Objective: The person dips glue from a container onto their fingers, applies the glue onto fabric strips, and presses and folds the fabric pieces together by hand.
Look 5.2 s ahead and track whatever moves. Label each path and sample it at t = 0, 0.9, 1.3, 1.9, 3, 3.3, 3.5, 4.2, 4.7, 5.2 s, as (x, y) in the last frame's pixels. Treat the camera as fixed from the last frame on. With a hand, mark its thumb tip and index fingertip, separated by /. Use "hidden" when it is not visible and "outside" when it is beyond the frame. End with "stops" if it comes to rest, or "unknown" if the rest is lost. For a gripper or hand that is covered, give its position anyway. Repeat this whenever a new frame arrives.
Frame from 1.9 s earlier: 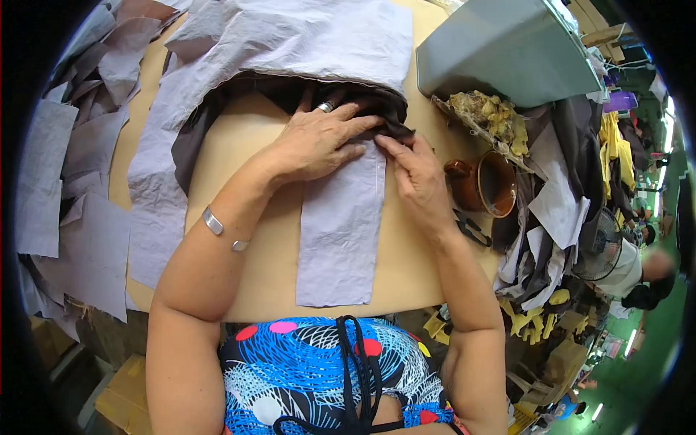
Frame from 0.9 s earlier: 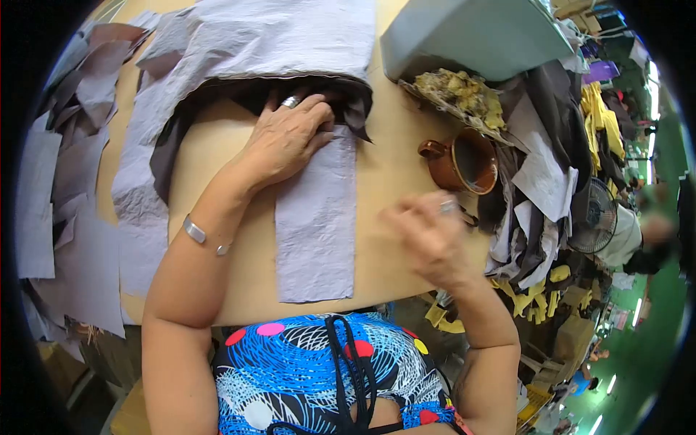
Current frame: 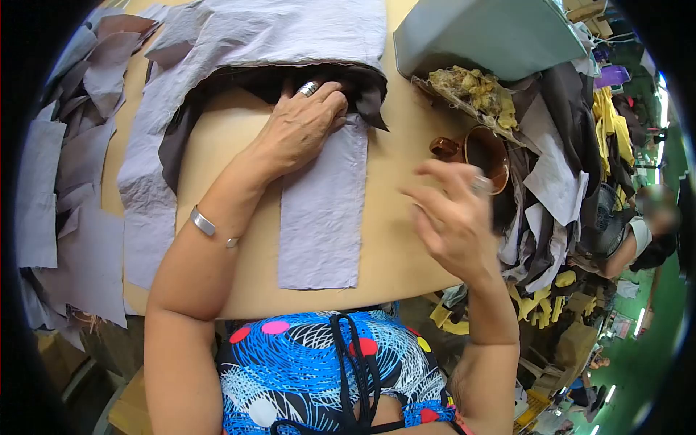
lavender fabric piece with dark lining and two strips: (291, 38) (288, 49) (289, 52) (265, 30) (238, 34) (236, 36) (246, 32) (266, 30) outside outside
left hand: (336, 121)/(333, 111) (338, 119)/(335, 110) (340, 117)/(335, 107) (153, 102)/(145, 90) (151, 177)/(143, 142) (158, 170)/(136, 139) (193, 176)/(196, 135) (222, 95)/(233, 84) (248, 17)/(252, 14) (287, 113)/(303, 91)
right hand: (421, 208)/(414, 190) (377, 239)/(352, 229) (375, 276)/(354, 265) (396, 234)/(399, 197) (241, 233)/(249, 135) (245, 251)/(249, 152) (260, 250)/(260, 151) (277, 253)/(274, 160) (283, 236)/(287, 142) (313, 210)/(332, 126)

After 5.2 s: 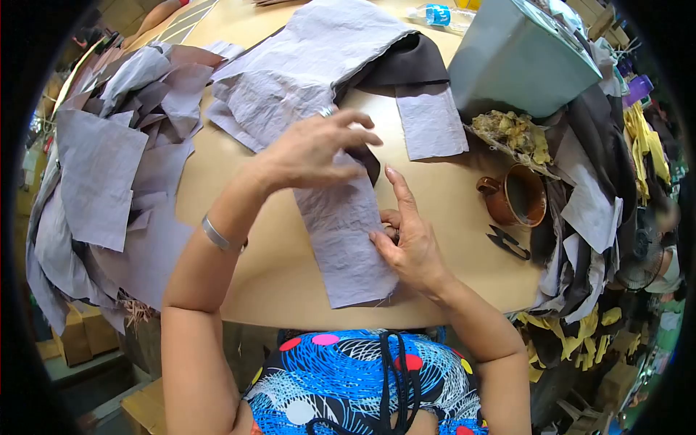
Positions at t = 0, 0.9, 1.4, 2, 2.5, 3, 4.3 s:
lavender fabric piece with dark lining and two strips: (321, 52) (313, 60) (307, 69) (312, 62) (318, 59) (321, 38) (331, 60)
left hand: (355, 156)/(368, 137) (319, 173)/(313, 145) (311, 165)/(300, 147) (337, 155)/(328, 122) (348, 141)/(352, 131) (353, 62)/(368, 43) (285, 112)/(290, 94)
right hand: (375, 238)/(392, 168) (382, 240)/(388, 176) (376, 244)/(373, 186) (364, 252)/(377, 190) (366, 256)/(375, 193) (369, 254)/(376, 190) (372, 247)/(380, 186)

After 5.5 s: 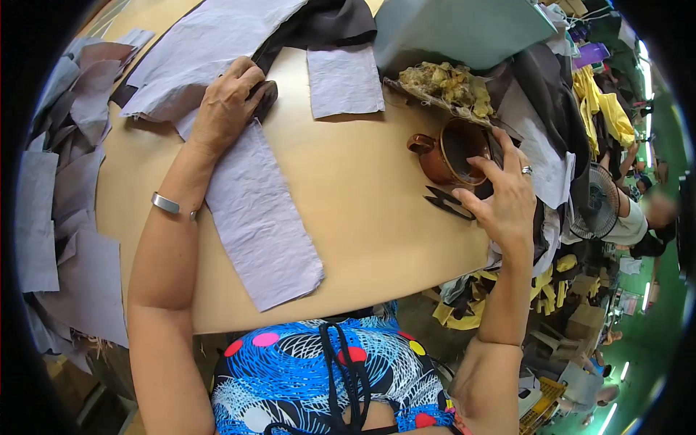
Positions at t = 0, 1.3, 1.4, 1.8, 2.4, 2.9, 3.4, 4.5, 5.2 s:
lavender fabric piece with dark lining and two strips: (223, 35) (212, 50) (205, 55) (190, 59) (187, 66) (190, 67) (191, 67) (211, 57) (182, 89)
right hand: (465, 192)/(479, 164) (506, 192)/(491, 176) (495, 201)/(482, 189) (307, 142)/(268, 129) (279, 147)/(257, 144) (280, 145)/(260, 140) (301, 190)/(276, 179) (489, 207)/(484, 173) (312, 195)/(282, 192)

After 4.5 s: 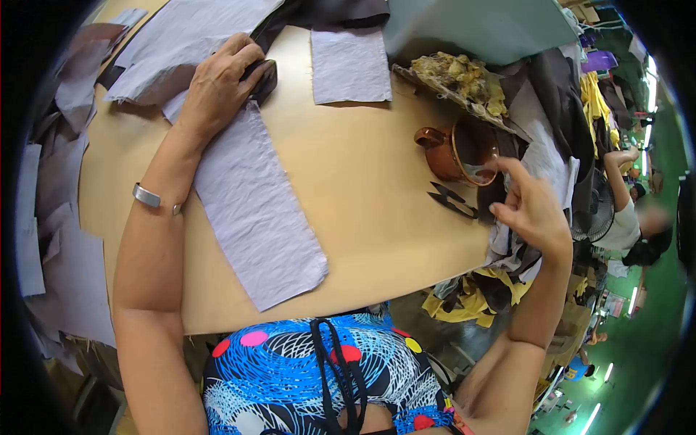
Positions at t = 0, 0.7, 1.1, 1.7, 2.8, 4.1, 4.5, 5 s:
lavender fabric piece with dark lining and two strips: (201, 30) (190, 53) (177, 68) (170, 80) outside outside stops
dark brown fabric piece with lavender strips: hidden hidden hidden hidden (588, 89) (571, 111) (640, 234) (598, 424)
left hand: (266, 65)/(258, 60) (264, 67)/(255, 61) (264, 68)/(254, 63) (265, 67)/(254, 65) (244, 25)/(269, 10) (288, 94)/(296, 72) (354, 105)/(397, 67) (437, 407)/(511, 387)
right hand: (496, 209)/(493, 174) (309, 188)/(275, 184) (305, 190)/(273, 183) (334, 259)/(311, 250) (363, 189)/(348, 161) (612, 157)/(626, 154) unknown

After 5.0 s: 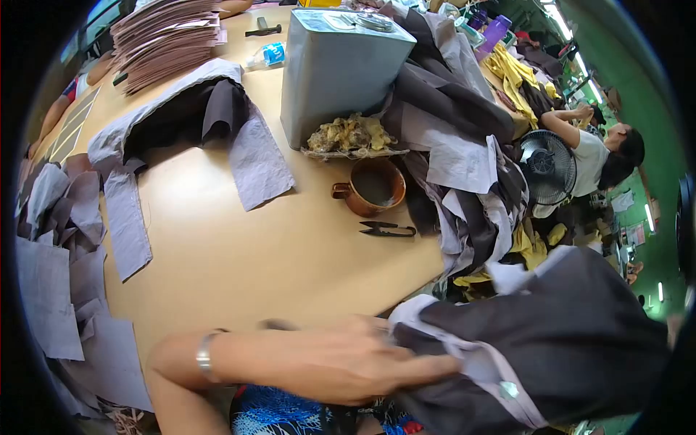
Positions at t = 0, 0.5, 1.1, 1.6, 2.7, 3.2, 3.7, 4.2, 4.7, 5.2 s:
dark brown fabric piece with lavender strips: (544, 343) (185, 261) (158, 268) (156, 268) (137, 302) (116, 286) (125, 281) (132, 276) (138, 281) (138, 283)
left hand: (374, 373)/(441, 343) (62, 255)/(58, 221) (206, 242)/(203, 220) (144, 231)/(143, 221) (133, 252)/(142, 214) (200, 306)/(204, 288) (223, 302)/(232, 280) (226, 303)/(245, 280) stops
right hand: (601, 243)/(625, 195) (294, 192)/(288, 134) (295, 303)/(274, 259) (290, 279)/(261, 247) (338, 204)/(293, 158) (300, 233)/(262, 212) (323, 231)/(291, 199) (402, 219)/(391, 185) (405, 227)/(392, 205) (349, 235)/(329, 208)

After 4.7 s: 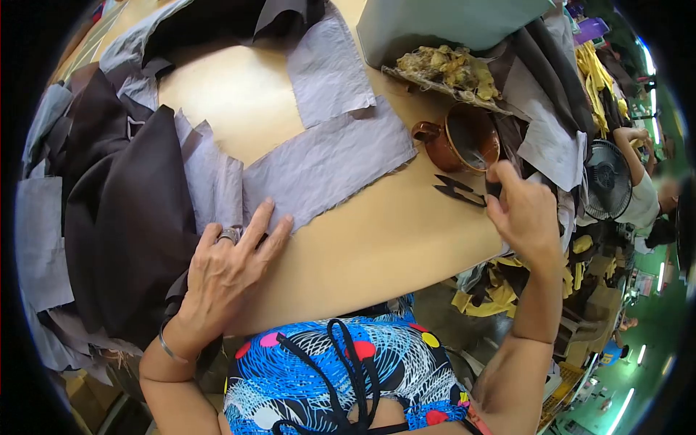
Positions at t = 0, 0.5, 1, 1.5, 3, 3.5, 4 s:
left hand: (255, 249)/(281, 219) (250, 251)/(280, 222) (247, 252)/(277, 223) (244, 254)/(277, 223) (253, 256)/(267, 227) (254, 264)/(267, 239) (248, 263)/(255, 245)
right hand: (492, 202)/(487, 172) (424, 189)/(407, 150) (415, 181)/(409, 144) (408, 188)/(393, 151) (493, 180)/(481, 146) (367, 232)/(328, 204) (349, 223)/(332, 186)

